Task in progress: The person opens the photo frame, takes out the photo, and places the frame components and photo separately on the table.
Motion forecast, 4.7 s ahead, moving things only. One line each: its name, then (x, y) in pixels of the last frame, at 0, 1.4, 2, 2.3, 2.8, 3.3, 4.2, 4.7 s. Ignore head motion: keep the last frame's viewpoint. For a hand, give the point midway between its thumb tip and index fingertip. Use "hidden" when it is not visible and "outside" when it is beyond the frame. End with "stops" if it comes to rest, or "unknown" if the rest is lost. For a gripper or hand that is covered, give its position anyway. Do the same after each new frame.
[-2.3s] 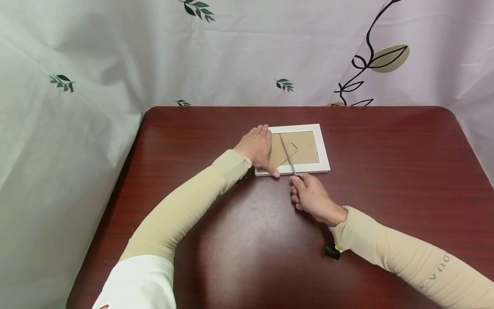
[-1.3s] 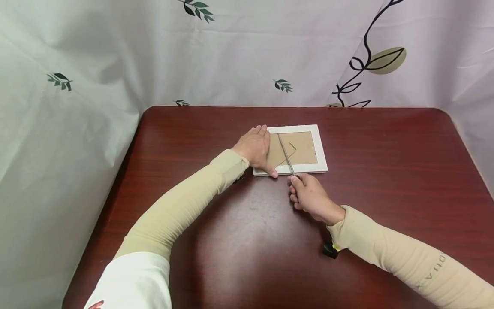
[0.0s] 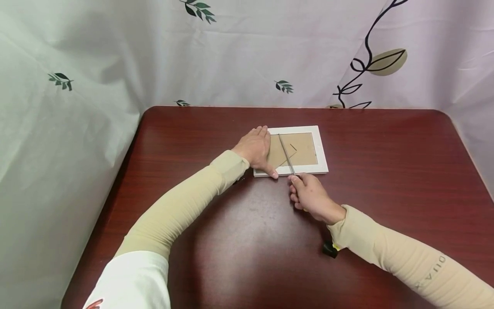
black and yellow screwdriver: (293, 172) (329, 161) (390, 158) (406, 162) (405, 165) stops
right hand: (288, 181) (329, 166) (393, 162) (410, 167) (411, 171) (407, 167) (311, 171) (311, 172)

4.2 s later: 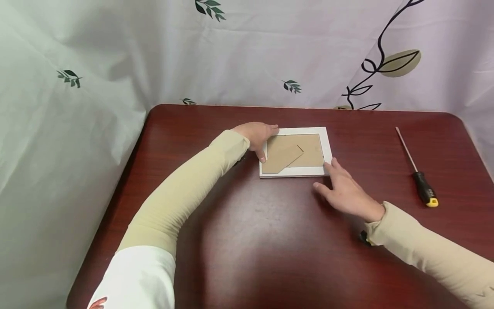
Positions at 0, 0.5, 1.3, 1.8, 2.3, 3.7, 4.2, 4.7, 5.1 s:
white photo frame: (296, 152) (296, 152) (293, 152) (293, 155) (296, 156) (298, 155) (299, 152) (298, 146) (293, 134)
brown backing board with stand: (295, 151) (295, 150) (293, 151) (294, 154) (296, 155) (298, 154) (299, 151) (299, 146) (298, 136)
left hand: (270, 145) (269, 146) (267, 167) (280, 181) (295, 187) (277, 184) (279, 178) (280, 165) (274, 151)
right hand: (319, 173) (319, 174) (322, 149) (318, 135) (312, 132) (311, 126) (314, 127) (314, 125) (310, 121)

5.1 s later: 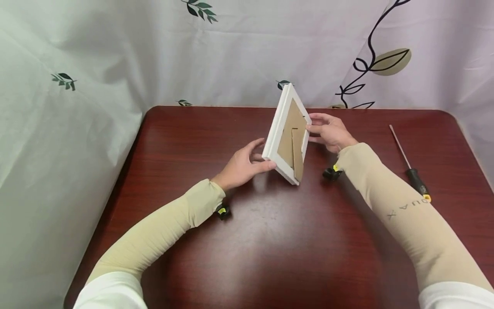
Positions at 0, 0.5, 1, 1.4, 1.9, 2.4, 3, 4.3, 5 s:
white photo frame: (288, 134) (285, 131) (285, 129) (289, 128) (292, 130) (286, 129) (283, 131) (291, 142) (295, 148)
photo with deer illustration: hidden hidden hidden hidden hidden (287, 131) (281, 131) (291, 141) (294, 148)
clear cover sheet: hidden hidden hidden hidden hidden (286, 131) (280, 131) (290, 141) (294, 148)
left hand: (267, 150) (275, 153) (275, 150) (282, 156) (282, 160) (277, 152) (268, 148) (267, 145) (271, 155)
right hand: (304, 120) (298, 120) (294, 119) (291, 118) (293, 119) (300, 110) (306, 108) (303, 143) (308, 151)

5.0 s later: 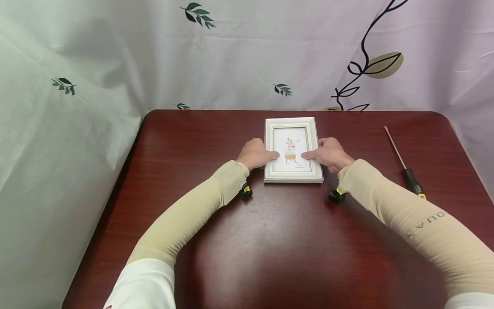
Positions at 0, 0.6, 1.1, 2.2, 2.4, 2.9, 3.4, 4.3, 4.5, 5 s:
white photo frame: (293, 149) (293, 149) (292, 150) (264, 143) (254, 141) (234, 140) (217, 141) (211, 146) stops
left hand: (268, 157) (270, 156) (268, 155) (241, 146) (231, 145) (210, 143) (193, 142) (186, 144) (186, 140) (241, 126)
right hand: (305, 152) (306, 154) (307, 154) (286, 139) (274, 138) (252, 138) (233, 139) (224, 143) (230, 141) (278, 140)

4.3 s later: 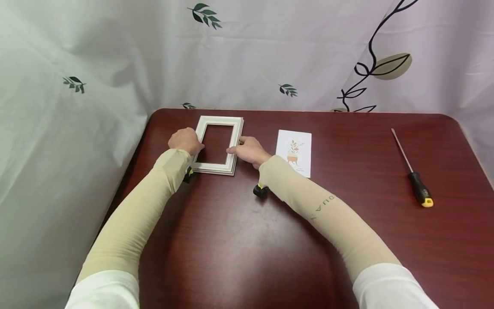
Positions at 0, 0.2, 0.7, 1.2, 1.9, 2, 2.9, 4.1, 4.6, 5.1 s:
clear cover sheet: (293, 153) (293, 153) (293, 153) (295, 154) (300, 155) (301, 154) hidden (346, 156) (355, 156) (364, 157)
left hand: (192, 143) (191, 139) (246, 126) (283, 154) stops
right hand: (229, 143) (234, 141) (283, 140) (291, 158) (297, 160) (299, 161) unknown

